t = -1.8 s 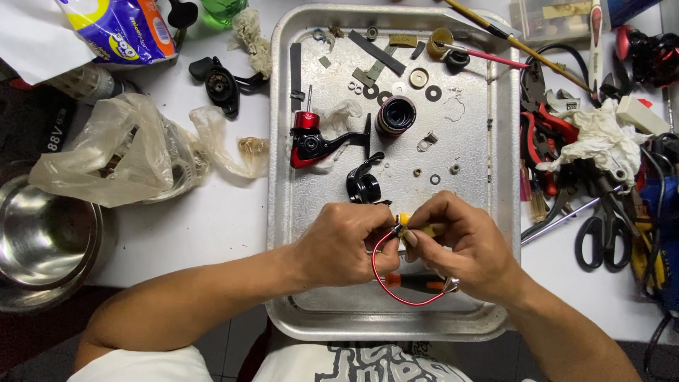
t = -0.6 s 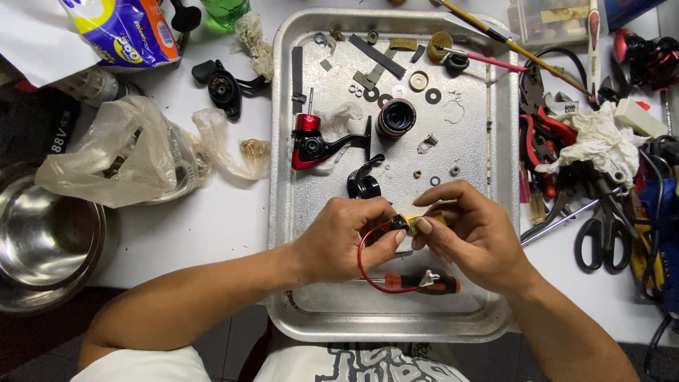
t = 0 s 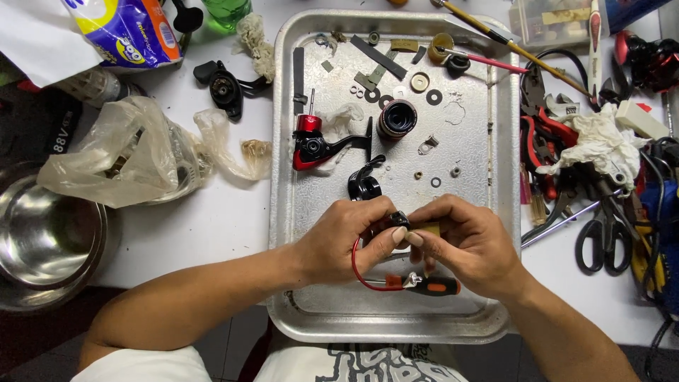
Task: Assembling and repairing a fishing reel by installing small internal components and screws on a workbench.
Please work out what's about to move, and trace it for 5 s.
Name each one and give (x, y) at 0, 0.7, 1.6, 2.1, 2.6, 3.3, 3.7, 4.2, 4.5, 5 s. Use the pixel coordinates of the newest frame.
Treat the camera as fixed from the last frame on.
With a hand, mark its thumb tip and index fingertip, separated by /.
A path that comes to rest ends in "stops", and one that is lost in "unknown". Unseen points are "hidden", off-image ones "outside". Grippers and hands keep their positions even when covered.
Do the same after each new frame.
red bail wire with black arm: (369, 276) (432, 308) (427, 275) (425, 277) (426, 279) (427, 280) (426, 280) stops
left hand: (402, 228)/(397, 232) (374, 243)/(402, 234) (406, 221)/(396, 244) (404, 221)/(394, 244) (405, 223)/(394, 244) (406, 224)/(397, 244) (405, 222)/(396, 242) stops
right hand: (414, 240)/(408, 223) (425, 246)/(418, 245) (413, 234)/(402, 228) (409, 234)/(402, 226) (411, 229)/(402, 226) (408, 225)/(402, 225) (408, 230)/(402, 225) (408, 231)/(401, 224) (408, 232)/(402, 224) (409, 226)/(402, 223)

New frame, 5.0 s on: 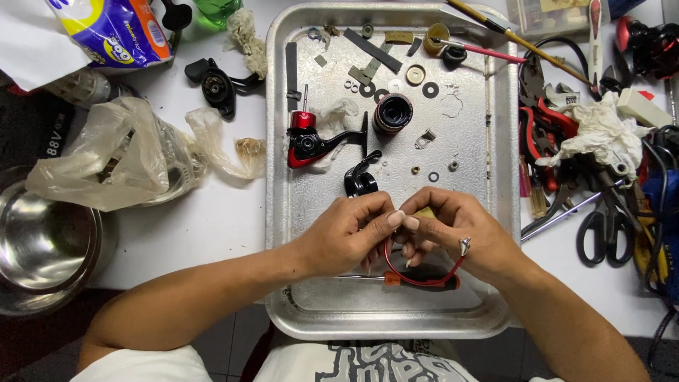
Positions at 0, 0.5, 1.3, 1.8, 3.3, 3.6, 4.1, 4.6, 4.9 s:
red bail wire with black arm: (419, 277) (423, 277) (424, 280) (422, 276) (422, 277) (417, 272) (396, 265) (398, 269) (400, 272)

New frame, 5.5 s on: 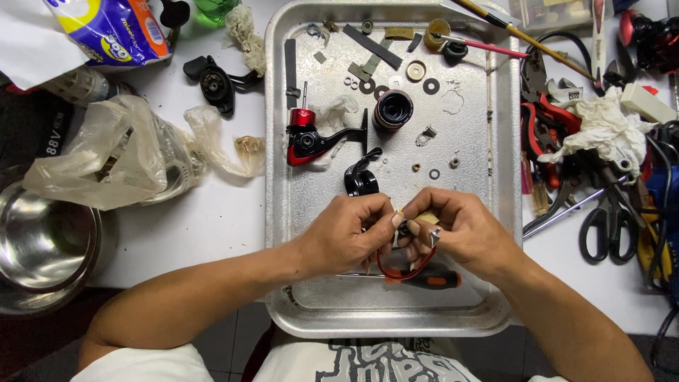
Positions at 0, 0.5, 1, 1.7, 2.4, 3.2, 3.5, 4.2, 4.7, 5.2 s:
red bail wire with black arm: (399, 270) (386, 264) (391, 280) (383, 271) (391, 271) (390, 291) (390, 295) (391, 281) (368, 277) (370, 289)
small piece of sandpaper: (426, 219) (419, 221) (411, 224) (426, 214) (423, 205) (406, 223) (407, 223) (433, 211) (419, 220) (416, 225)
left hand: (399, 216)/(392, 237) (400, 215)/(393, 239) (403, 218)/(396, 244) (398, 225)/(398, 238) (401, 225)/(397, 241) (402, 240)/(395, 243) (402, 237)/(391, 241) (402, 225)/(405, 230) (401, 226)/(408, 213) (405, 236)/(411, 235)
right hand: (405, 225)/(402, 223) (416, 215)/(415, 225) (404, 235)/(409, 240) (431, 216)/(415, 203) (429, 201)/(424, 197) (409, 223)/(409, 216) (410, 223)/(410, 217) (440, 211)/(443, 195) (423, 231)/(424, 221) (412, 234)/(422, 230)

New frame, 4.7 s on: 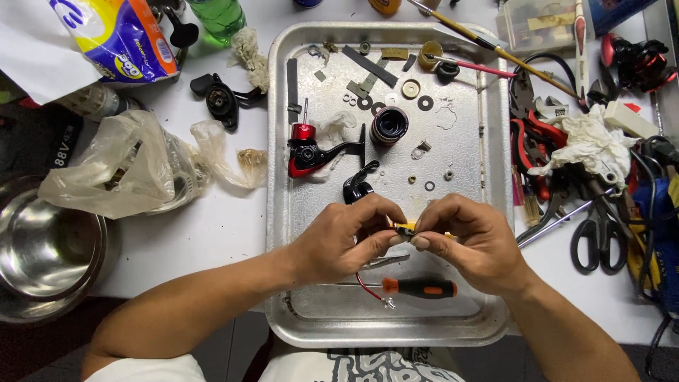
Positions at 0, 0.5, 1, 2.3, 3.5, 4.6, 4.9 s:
red bail wire with black arm: (366, 284) (368, 296) (368, 294) (360, 298) (352, 295) (351, 294) (348, 285)
small piece of sandpaper: (415, 229) (412, 234) (409, 239) (409, 246) hidden (412, 244) (412, 243)
left hand: (397, 235)/(404, 223) (401, 245)/(407, 243) (399, 245)/(407, 244) (403, 251)/(409, 251) (404, 257)/(412, 253) (404, 255)/(413, 253) (401, 245)/(406, 242)
right hand: (418, 240)/(419, 231) (408, 243)/(418, 240) (413, 243)/(420, 238) (407, 256)/(410, 244) (422, 229)/(425, 224) (414, 246)/(416, 238) (418, 246)/(421, 239)

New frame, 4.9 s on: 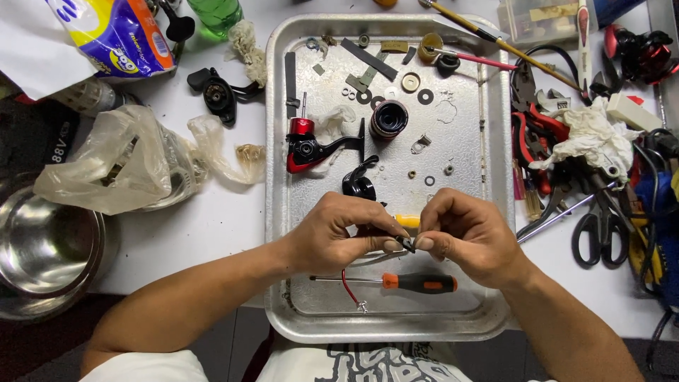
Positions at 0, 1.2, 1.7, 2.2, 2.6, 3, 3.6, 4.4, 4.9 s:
small piece of sandpaper: (411, 238) (413, 235) (407, 236) (406, 238) (410, 234) (429, 219) (423, 225) (407, 234) (403, 236)
right hand: (418, 241)/(420, 234) (418, 240)/(420, 232) (412, 239)/(415, 234) (411, 243)/(413, 237) (414, 241)/(417, 236) (437, 216)/(436, 209) (435, 225)/(430, 214) (415, 236)/(414, 231) (410, 236)/(414, 236)

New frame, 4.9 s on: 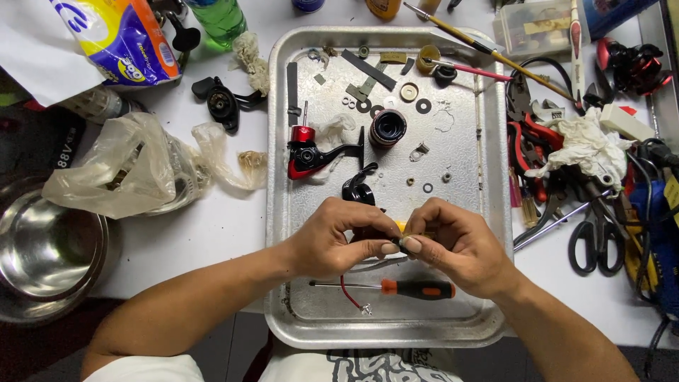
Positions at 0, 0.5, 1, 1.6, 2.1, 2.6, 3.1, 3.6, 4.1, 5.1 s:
red bail wire with black arm: (345, 284) (345, 288) (345, 287) (346, 293) (347, 294) (342, 283) (348, 295) (344, 296) (342, 301) (340, 301)
left hand: (398, 244)/(405, 238) (398, 248)/(408, 242) (398, 245)/(408, 239) (400, 251)/(410, 245) (402, 254)/(412, 249) (396, 245)/(405, 240) (399, 255)/(412, 249) (398, 258)/(408, 254) (399, 268)/(410, 263) (400, 270)/(408, 267)
right hand: (408, 241)/(412, 241) (407, 244)/(414, 244) (407, 241)/(419, 245) (405, 244)/(418, 248) (411, 236)/(420, 242) (410, 241)/(423, 246) (400, 251)/(415, 254) (399, 256)/(414, 256) (396, 271)/(413, 265) (395, 272)/(409, 264)

